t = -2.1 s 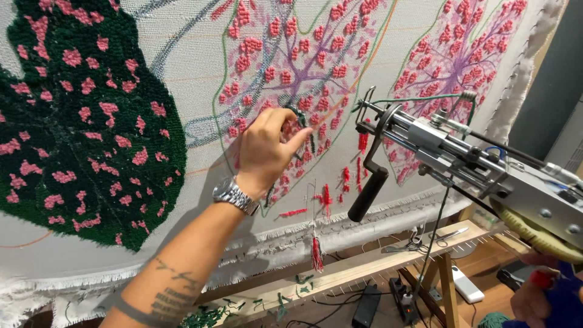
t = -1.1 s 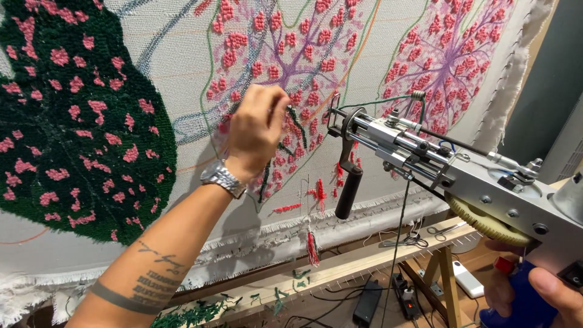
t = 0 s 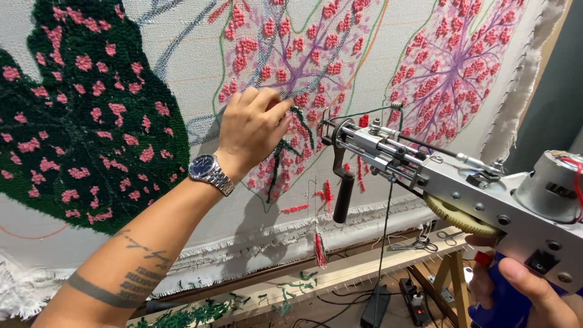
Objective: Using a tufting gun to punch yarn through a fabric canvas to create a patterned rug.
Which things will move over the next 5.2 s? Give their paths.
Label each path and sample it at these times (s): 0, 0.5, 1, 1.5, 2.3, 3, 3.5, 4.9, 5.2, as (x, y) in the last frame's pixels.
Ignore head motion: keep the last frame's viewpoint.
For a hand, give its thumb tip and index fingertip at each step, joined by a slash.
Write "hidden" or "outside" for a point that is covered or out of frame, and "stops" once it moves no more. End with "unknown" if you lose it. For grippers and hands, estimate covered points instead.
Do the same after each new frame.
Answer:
silver tufting gun with blue handle: (465, 191) (457, 197) (456, 192) (430, 182) (402, 179) (398, 178) (404, 178) (421, 162) (429, 152)
left hand: (289, 119)/(289, 103) (290, 126)/(285, 98) (309, 177)/(305, 171) (341, 191)/(346, 193) (328, 179)/(326, 183) (322, 177)/(317, 179) (323, 172)/(318, 173) (332, 162)/(327, 164) (336, 151)/(332, 153)
right hand: (507, 265)/(478, 252) (498, 274)/(484, 264) (496, 268)/(481, 259) (463, 247)/(456, 233) (393, 226)/(396, 218) (380, 242)/(375, 231) (386, 240)/(381, 229) (407, 230)/(399, 219) (417, 219)/(409, 209)

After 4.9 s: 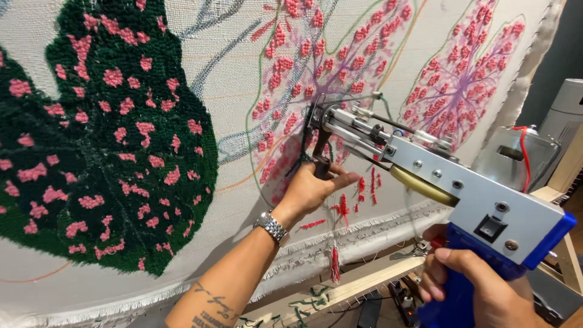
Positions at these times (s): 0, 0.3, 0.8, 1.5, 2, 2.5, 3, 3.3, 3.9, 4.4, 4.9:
silver tufting gun with blue handle: (451, 180) (458, 170) (471, 172) (518, 189) (521, 182) (518, 183) (514, 185) (514, 191) (510, 190) (502, 199) (504, 202)
left hand: (357, 180)/(345, 181) (361, 169)/(351, 169) (366, 172)/(356, 174) (321, 135)/(314, 132) (334, 153)/(316, 131) (319, 121)/(311, 118) (313, 149)/(316, 135) (312, 109)/(311, 111) (317, 137)/(319, 115) (319, 116)/(313, 116) (318, 131)/(316, 124)
right hand: (442, 249)/(427, 237) (450, 237)/(436, 226) (480, 250)/(457, 228) (549, 298)/(514, 253) (556, 290)/(523, 248) (551, 291)/(517, 247) (550, 292)/(516, 255) (555, 293)/(514, 255) (543, 281)/(511, 271) (537, 280)/(498, 259) (538, 278)/(494, 252)

